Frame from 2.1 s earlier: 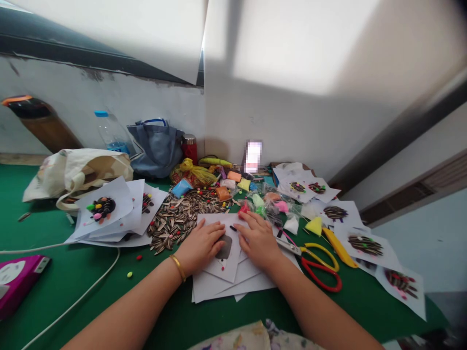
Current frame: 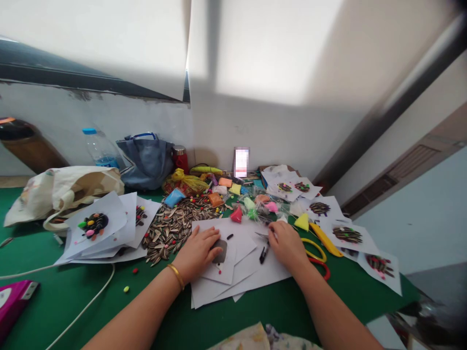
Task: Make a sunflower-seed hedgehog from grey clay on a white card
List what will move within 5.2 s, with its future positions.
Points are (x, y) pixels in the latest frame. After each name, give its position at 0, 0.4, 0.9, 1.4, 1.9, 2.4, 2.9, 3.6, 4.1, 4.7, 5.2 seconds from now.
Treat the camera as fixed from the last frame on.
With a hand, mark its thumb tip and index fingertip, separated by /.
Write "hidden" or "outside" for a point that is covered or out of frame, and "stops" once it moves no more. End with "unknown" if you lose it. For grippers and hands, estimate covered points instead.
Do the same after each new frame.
pink clay sculpting tool: (271, 233) (271, 233) (258, 235) (244, 236) (247, 240) (248, 242) (239, 243) (233, 240) (240, 238) (243, 232) (246, 227)
small black clay piece: hidden hidden hidden hidden hidden hidden hidden (231, 235) (231, 235) (231, 235) (230, 248)
right hand: (270, 231)/(267, 229) (280, 234)/(282, 236) (289, 222)/(287, 222) (252, 238)/(245, 238) (247, 242)/(245, 244) (240, 239)/(238, 241) (238, 243)/(233, 241) (239, 246)/(232, 246) (245, 245)/(239, 245) (238, 236)/(232, 230) (232, 248)/(232, 247)

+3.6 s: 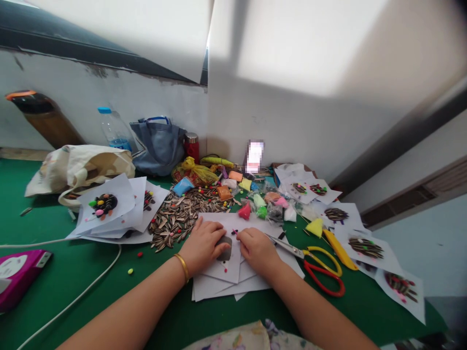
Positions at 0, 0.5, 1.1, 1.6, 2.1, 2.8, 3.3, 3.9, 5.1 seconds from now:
pink clay sculpting tool: (239, 236) (247, 235) (249, 231) (252, 226) stops
small black clay piece: (237, 231) (237, 231) (237, 231) (235, 243) stops
right hand: (245, 243)/(238, 242) (252, 243)/(245, 242) (245, 232)/(239, 226) (238, 243)/(237, 243) (238, 244)/(234, 242) (246, 250)/(233, 241) (245, 252)/(233, 249) (246, 252)/(234, 249) (248, 249)/(234, 241)

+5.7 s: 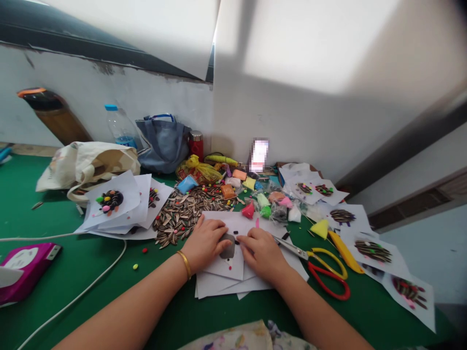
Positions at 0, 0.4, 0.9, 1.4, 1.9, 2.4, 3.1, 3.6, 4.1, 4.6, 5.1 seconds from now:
small black clay piece: (236, 232) (234, 232) (239, 249) stops
right hand: (243, 246)/(236, 238) (237, 233)/(233, 231) (243, 251)/(238, 250) (240, 254)/(237, 253) (242, 256)/(236, 252) (244, 260)/(235, 254) (242, 257)/(237, 250) (240, 253)/(237, 251) (241, 257)/(235, 251) (244, 260)/(237, 253) (242, 264)/(235, 252)

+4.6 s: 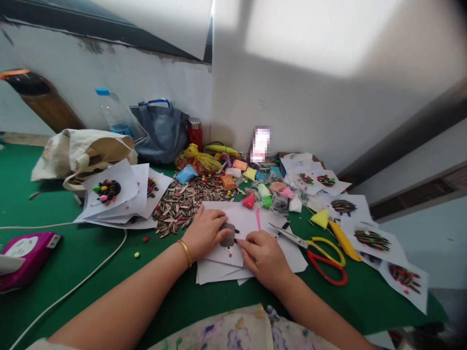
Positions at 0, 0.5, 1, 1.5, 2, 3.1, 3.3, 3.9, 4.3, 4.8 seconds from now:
right hand: (243, 249)/(237, 242) (242, 252)/(234, 240) (244, 249)/(237, 238) (244, 250)/(237, 240) (242, 249)/(236, 238) (243, 242)/(237, 231) (244, 245)/(237, 235) (246, 241)/(242, 229) (260, 226)/(261, 224) (259, 219)/(258, 219)

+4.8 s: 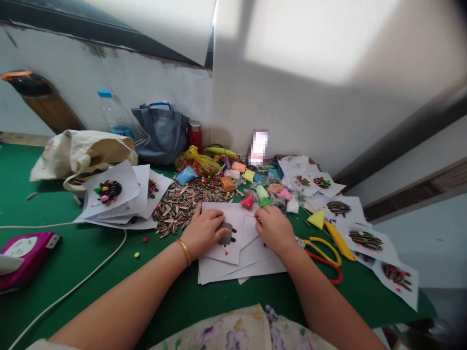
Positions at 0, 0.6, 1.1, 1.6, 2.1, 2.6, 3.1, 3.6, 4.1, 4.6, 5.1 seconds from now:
pink clay sculpting tool: (258, 218) (242, 225) (242, 225) (239, 229) (240, 232) (240, 236) (241, 240) (248, 230) (252, 220) (251, 219) (243, 229)
left hand: (227, 230)/(229, 221) (231, 239)/(236, 231) (231, 238)/(235, 223) (231, 238)/(235, 226) (230, 236)/(235, 226) (226, 230)/(234, 225) (229, 237)/(235, 238) (225, 231)/(235, 229) (227, 234)/(235, 233) (227, 239)/(236, 237) (229, 238)/(237, 230)
right hand: (258, 219)/(256, 220) (248, 226)/(242, 224) (247, 228)/(243, 228) (244, 234)/(244, 236) (244, 235)/(243, 238) (244, 237)/(240, 239) (245, 243)/(244, 245) (251, 234)/(247, 235) (256, 225)/(249, 220) (256, 225)/(249, 219) (246, 230)/(244, 232)

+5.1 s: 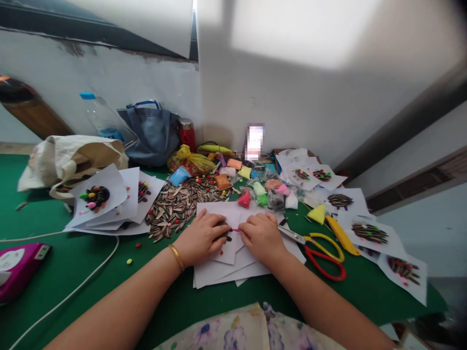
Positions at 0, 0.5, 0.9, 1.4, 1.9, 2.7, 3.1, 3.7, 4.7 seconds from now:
pink clay sculpting tool: (236, 230) (236, 231) (236, 230) (235, 230) (234, 239) (234, 239) (237, 238) hidden (248, 213)
small black clay piece: (229, 238) (229, 238) (229, 238) (229, 238) (229, 238) (229, 238) (229, 238) (229, 237) (227, 250)
small black clay piece: (231, 229) (231, 229) (231, 229) (231, 229) (231, 229) (231, 229) (231, 229) (230, 228) (235, 246)
left hand: (225, 239)/(233, 230) (225, 241)/(232, 230) (225, 241)/(233, 230) (225, 241)/(232, 230) (224, 239)/(233, 230) (225, 239)/(233, 230) (224, 238)/(233, 230) (212, 219)/(221, 213) (222, 265)/(223, 221)
right hand: (242, 230)/(240, 232) (241, 231)/(241, 234) (241, 230)/(242, 234) (240, 230)/(241, 234) (239, 239)/(240, 243) (240, 238)/(241, 242) (243, 236)/(242, 239) (252, 225)/(242, 217) (245, 235)/(242, 236)

